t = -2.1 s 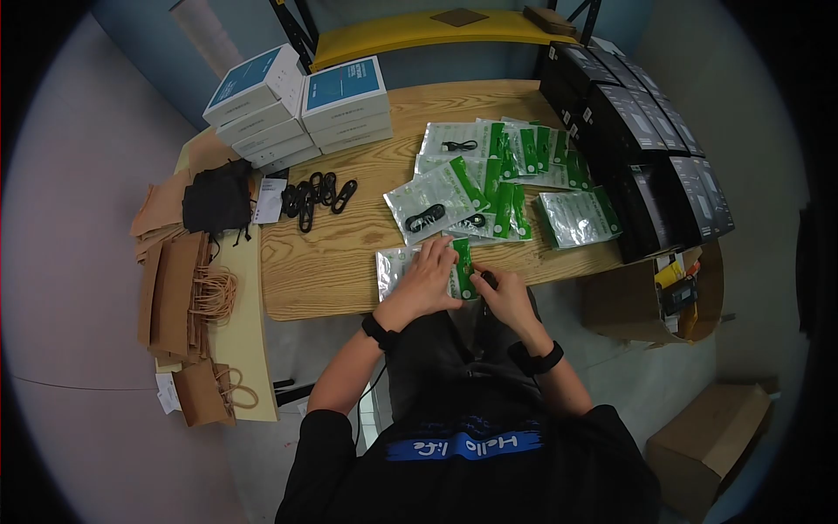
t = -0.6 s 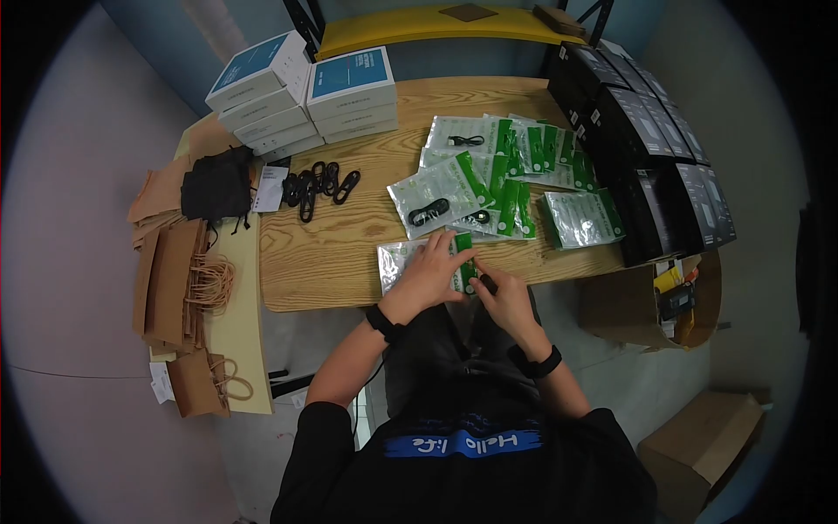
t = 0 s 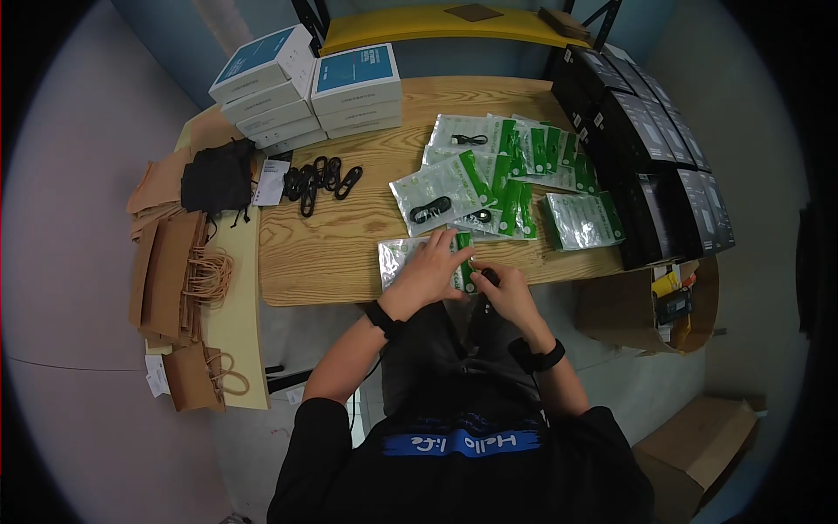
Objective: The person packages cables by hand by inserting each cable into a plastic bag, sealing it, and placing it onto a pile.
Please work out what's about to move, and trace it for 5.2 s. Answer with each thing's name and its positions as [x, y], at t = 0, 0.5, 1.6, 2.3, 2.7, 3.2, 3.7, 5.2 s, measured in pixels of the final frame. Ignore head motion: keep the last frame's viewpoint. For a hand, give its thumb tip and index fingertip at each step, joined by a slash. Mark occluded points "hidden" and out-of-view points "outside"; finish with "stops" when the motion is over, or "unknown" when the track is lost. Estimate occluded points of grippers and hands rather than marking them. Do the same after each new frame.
coiled black cable: [490, 276] [487, 256] [483, 255] [479, 275] [478, 277] [482, 275] [483, 280] [497, 255]
left hand: [462, 298]/[470, 249] [463, 297]/[471, 246] [465, 295]/[468, 244] [462, 297]/[466, 246] [462, 297]/[465, 245] [461, 291]/[476, 246] [453, 261]/[479, 249] [450, 305]/[458, 244]
right hand: [476, 277]/[476, 265] [470, 255]/[471, 246] [466, 252]/[473, 249] [464, 254]/[472, 255] [465, 252]/[468, 255] [470, 256]/[468, 253] [465, 274]/[470, 276] [507, 246]/[504, 234]

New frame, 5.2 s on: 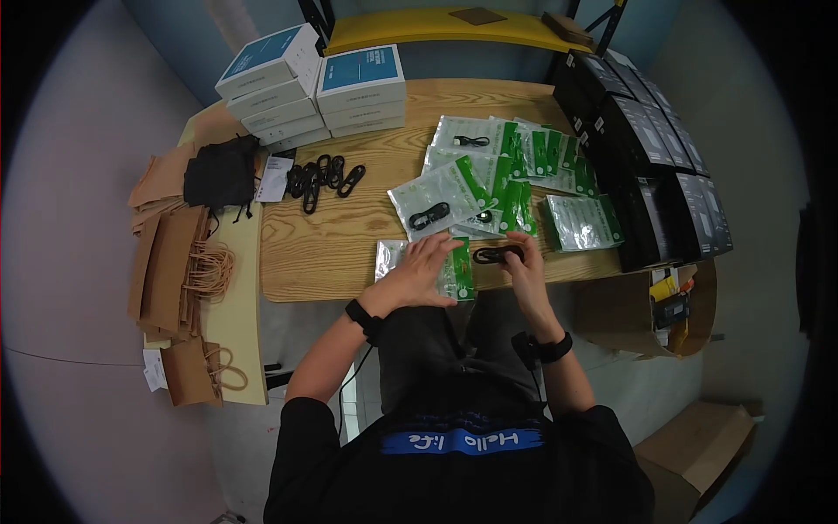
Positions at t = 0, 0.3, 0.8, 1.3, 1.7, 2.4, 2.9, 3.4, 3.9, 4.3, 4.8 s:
clear plastic bag with green header: [424, 269] [426, 268] [428, 267] [427, 272] [425, 271] [440, 284] [443, 284] [435, 285] [451, 187] [455, 186] [458, 177]
coiled black cable: [498, 254] [473, 262] [456, 270] [456, 276] [453, 283] [439, 294] [439, 301] [435, 300] [447, 202] [446, 200] [450, 191]
left hand: [450, 303]/[459, 242] [452, 301]/[458, 243] [454, 299]/[459, 246] [461, 302]/[464, 255] [461, 301]/[466, 254] [450, 268]/[445, 257] [443, 266]/[441, 265] [435, 256]/[443, 248] [367, 218]/[359, 198] [429, 233]/[434, 190] [428, 232]/[417, 186]
right hand: [507, 246]/[505, 234] [481, 259]/[484, 245] [473, 266]/[470, 259] [467, 281]/[468, 261] [463, 281]/[474, 278] [469, 284]/[480, 283] [469, 288]/[465, 286] [462, 278]/[459, 277] [525, 201]/[539, 179] [562, 251]/[571, 239] [575, 246]/[579, 244]

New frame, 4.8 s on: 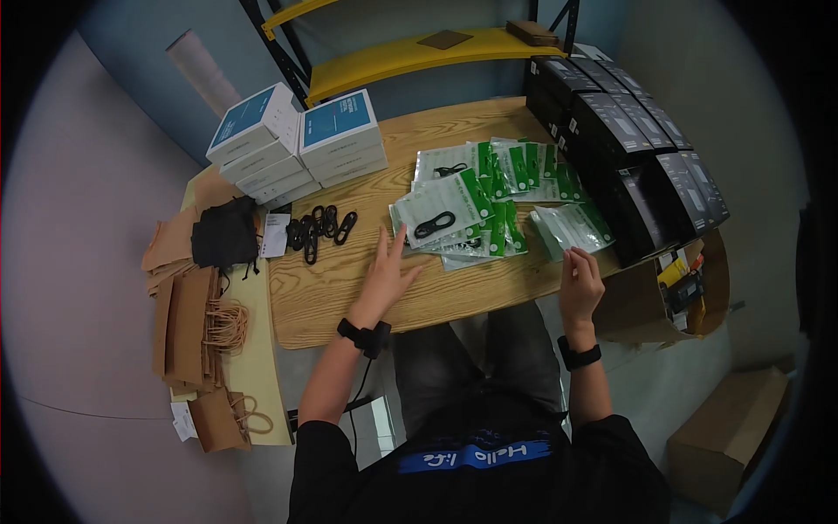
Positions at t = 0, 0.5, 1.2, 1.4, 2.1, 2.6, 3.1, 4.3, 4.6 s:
clear plastic bag with green header: [571, 229] [427, 287] [413, 287] [420, 285] [395, 278] [404, 282] [396, 296] [419, 328] [423, 325]
left hand: [421, 266]/[404, 225] [397, 296]/[391, 269] [383, 287]/[372, 266] [376, 277]/[378, 266] [347, 278]/[352, 278] [381, 285]/[354, 260] [431, 323]/[422, 267] [416, 305]/[421, 297] [417, 310]/[424, 305]
right hand: [563, 254]/[567, 252] [416, 334]/[419, 326] [459, 291]/[462, 270] [462, 290]/[464, 269] [592, 224]/[607, 212] [442, 283]/[438, 287] [429, 302]/[432, 303] [437, 294]/[442, 300] [442, 291]/[449, 299]

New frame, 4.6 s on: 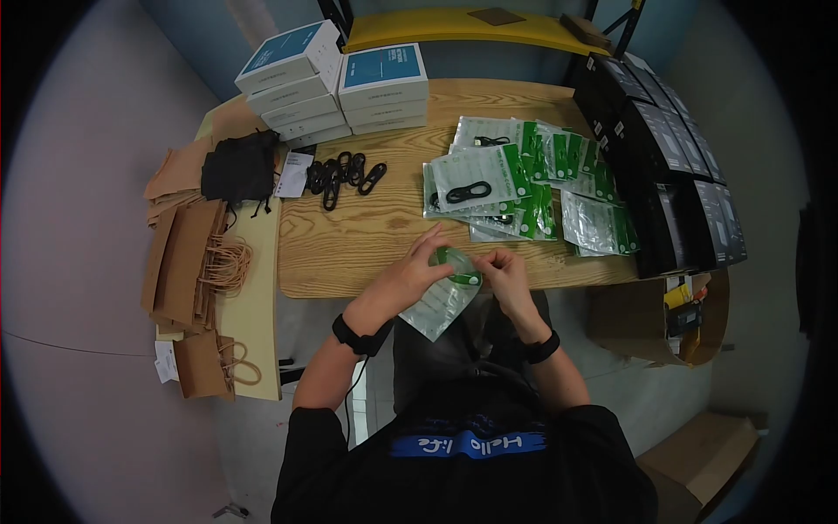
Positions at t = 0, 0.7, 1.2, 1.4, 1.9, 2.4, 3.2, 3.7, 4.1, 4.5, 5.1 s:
clear plastic bag with green header: [440, 293] [401, 269] [346, 267] [346, 264] [360, 258] [385, 258] [425, 269] [429, 282] [426, 285] [459, 215] hidden
coiled black cable: [372, 178] [372, 178] [371, 178] [374, 186] [422, 225] [402, 257] [417, 283] [424, 297] [429, 301] [454, 237] hidden
coiled black cable: [330, 194] [330, 194] [330, 194] [330, 194] [330, 194] [330, 194] [330, 194] [330, 194] [330, 194] [330, 194] [365, 224]
left hand: [441, 277]/[449, 272] [441, 300]/[446, 250] [373, 288]/[344, 243] [374, 287]/[337, 243] [390, 280]/[359, 233] [418, 281]/[405, 235] [446, 280]/[428, 225] [441, 274]/[435, 268] [430, 257]/[442, 252] [375, 207]/[380, 195] [365, 238]/[361, 229]
right hand: [468, 262]/[473, 272] [447, 275]/[432, 275] [376, 203]/[365, 184] [374, 215]/[370, 194] [440, 228]/[436, 221] [417, 268]/[419, 242] [450, 269]/[450, 261] [451, 285]/[453, 283] [459, 280]/[457, 276] [502, 214]/[495, 209] [567, 250]/[580, 237]

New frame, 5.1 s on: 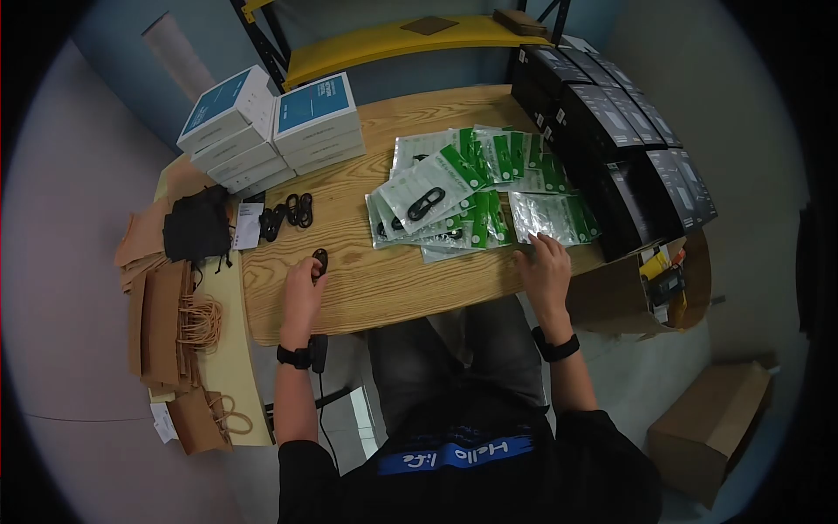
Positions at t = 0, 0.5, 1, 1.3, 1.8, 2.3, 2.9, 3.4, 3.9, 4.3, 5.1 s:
clear plastic bag with green header: [553, 219] [548, 219] [385, 277] [380, 276] [382, 282] [380, 293] stops
coiled black cable: [318, 265] [347, 280] [370, 290] [416, 300] [441, 280] [450, 287] [442, 287] [436, 281] [437, 276] [427, 282] hidden
left hand: [322, 278]/[317, 270] [348, 289]/[341, 271] [374, 304]/[360, 286] [416, 314]/[408, 294] [421, 303]/[397, 255] [420, 320]/[412, 264] [420, 319]/[415, 266] [421, 319]/[415, 270] [423, 318]/[412, 269] [423, 318]/[413, 268] [430, 309]/[413, 264]
right hand: [522, 253]/[534, 236] [529, 243]/[529, 241] [386, 333]/[389, 318] [423, 296]/[428, 287] [447, 277]/[444, 268] [457, 282]/[455, 271] [450, 281]/[448, 271] [447, 271]/[443, 263] [449, 266]/[445, 258] [430, 277]/[427, 272] [422, 282]/[420, 283]

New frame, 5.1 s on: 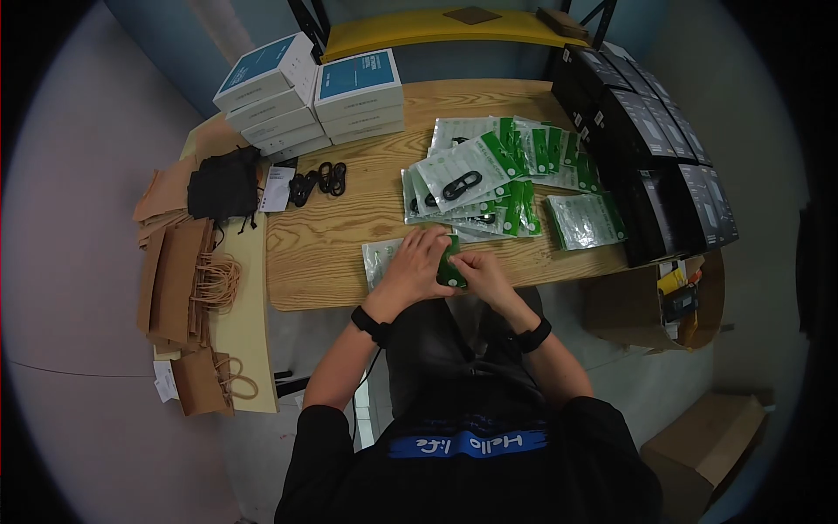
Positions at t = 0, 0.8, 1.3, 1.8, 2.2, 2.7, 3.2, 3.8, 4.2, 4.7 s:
clear plastic bag with green header: [414, 265] [417, 270] [437, 273] [430, 306] [443, 271] [513, 191] [513, 191] [493, 231] [496, 231] [488, 231]
coiled black cable: hidden [427, 283] [444, 284] [443, 310] [455, 283] [516, 201] [516, 201] [500, 240] [504, 239] [490, 245]
coiled black cable: [338, 179] [338, 179] [338, 179] [338, 179] [338, 179] [343, 186] [386, 252] hidden hidden hidden
clear plastic bag with green header: [587, 220] [587, 220] [587, 220] [587, 220] [587, 220] [592, 218] [589, 221] [568, 229] [559, 234] [548, 226]
left hand: [456, 289]/[446, 242] [437, 255]/[428, 224] [442, 260]/[440, 251] [446, 266]/[445, 270] [395, 228]/[411, 222] [360, 211]/[351, 193] [390, 264]/[385, 256] [449, 260]/[469, 236] [466, 252]/[447, 237] [450, 223]/[442, 223]
right hand: [451, 261]/[448, 263] [460, 264]/[462, 268] [470, 265]/[474, 273] [465, 278]/[467, 291] [489, 250]/[481, 263] [556, 225]/[572, 207] [565, 250]/[575, 241] [557, 265]/[561, 264] [532, 275]/[536, 272] [533, 277]/[538, 275]

